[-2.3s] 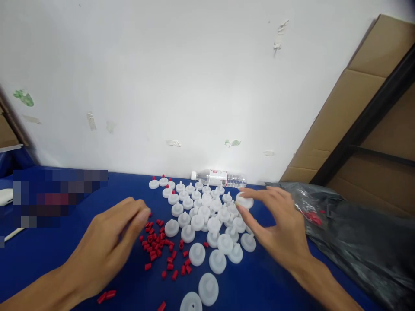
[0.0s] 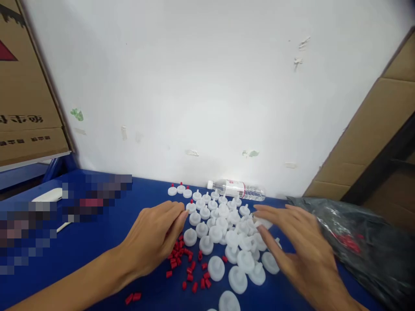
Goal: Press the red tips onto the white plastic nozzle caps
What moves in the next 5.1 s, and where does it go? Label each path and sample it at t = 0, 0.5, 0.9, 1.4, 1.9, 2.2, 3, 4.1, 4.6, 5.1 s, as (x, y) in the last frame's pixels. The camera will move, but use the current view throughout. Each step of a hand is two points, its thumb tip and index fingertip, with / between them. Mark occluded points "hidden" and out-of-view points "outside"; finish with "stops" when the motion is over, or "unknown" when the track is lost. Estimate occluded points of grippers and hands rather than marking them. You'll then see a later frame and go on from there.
white plastic nozzle cap: (191, 207) (191, 207) (191, 207) (188, 205) (222, 283) (254, 221) (246, 231) hidden hidden hidden
white plastic nozzle cap: (172, 191) (172, 191) (172, 191) (172, 191) (172, 191) (172, 191) (172, 191) (224, 250) (224, 261) (287, 202)
small red tip: (191, 201) (191, 201) (186, 203) (178, 206) hidden hidden hidden hidden hidden hidden
left hand: (184, 217)/(175, 234) (185, 217)/(191, 211) (182, 212)/(192, 200) (183, 208)/(179, 211) unknown
right hand: (261, 227)/(254, 219) (258, 222)/(255, 221) (258, 221)/(256, 221) (263, 230)/(256, 220) (222, 276)/(217, 271) (253, 226)/(250, 212) (241, 232)/(238, 221) (223, 283)/(222, 261) (225, 282)/(223, 271) (283, 204)/(277, 198)

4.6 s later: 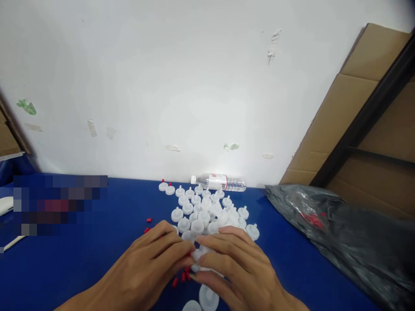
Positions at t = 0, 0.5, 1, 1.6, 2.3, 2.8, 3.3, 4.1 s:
white plastic nozzle cap: (200, 256) (261, 192) (250, 215) (249, 219) hidden hidden hidden hidden
white plastic nozzle cap: (163, 187) (163, 187) (163, 187) (163, 187) (181, 208) (248, 204) (246, 205) hidden
white plastic nozzle cap: (170, 190) (170, 190) (170, 190) (170, 190) (170, 190) (170, 190) (170, 190) (183, 194)
small red tip: (163, 181) (163, 181) (163, 181) (163, 181) (166, 205) hidden hidden hidden
left hand: (178, 255)/(196, 261) (163, 212)/(164, 222) (160, 220)/(168, 219) (156, 191)/(161, 179) (173, 207)/(169, 212) (160, 196)/(150, 215) (168, 205)/(164, 215) (177, 195)/(177, 196)
right hand: (199, 276)/(198, 266) (259, 194)/(253, 189) (247, 208)/(249, 213) (248, 201)/(249, 210) (220, 243)/(221, 208) (242, 208)/(242, 202) (246, 202)/(246, 204) (236, 223)/(235, 200)

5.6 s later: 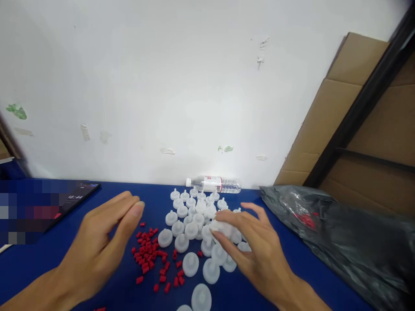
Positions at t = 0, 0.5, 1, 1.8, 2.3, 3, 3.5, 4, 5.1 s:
white plastic nozzle cap: (222, 229) (210, 223) (209, 224) hidden hidden hidden hidden hidden hidden
left hand: (138, 209)/(127, 240) (143, 216)/(151, 222) (146, 219)/(155, 226) (141, 205)/(136, 210) (136, 212)/(133, 204) (136, 214)/(133, 208) stops
right hand: (217, 233)/(216, 224) (201, 219)/(200, 218) (200, 220)/(198, 221) (249, 194)/(250, 201) (244, 204)/(248, 213) (239, 209)/(246, 211) stops

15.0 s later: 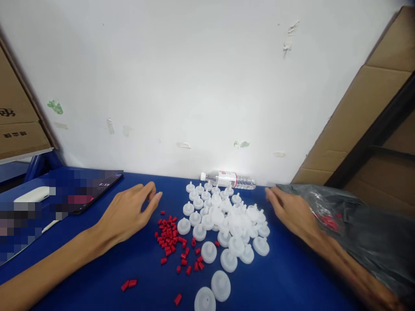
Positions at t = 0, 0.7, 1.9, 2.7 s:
white plastic nozzle cap: (220, 285) (220, 285) (226, 279) (224, 278)
left hand: (160, 195)/(152, 205) (184, 304)/(174, 302) (187, 259)/(204, 250) unknown
right hand: (268, 193)/(269, 203) (226, 297)/(218, 265) (239, 288)/(220, 262) (232, 291)/(216, 257)

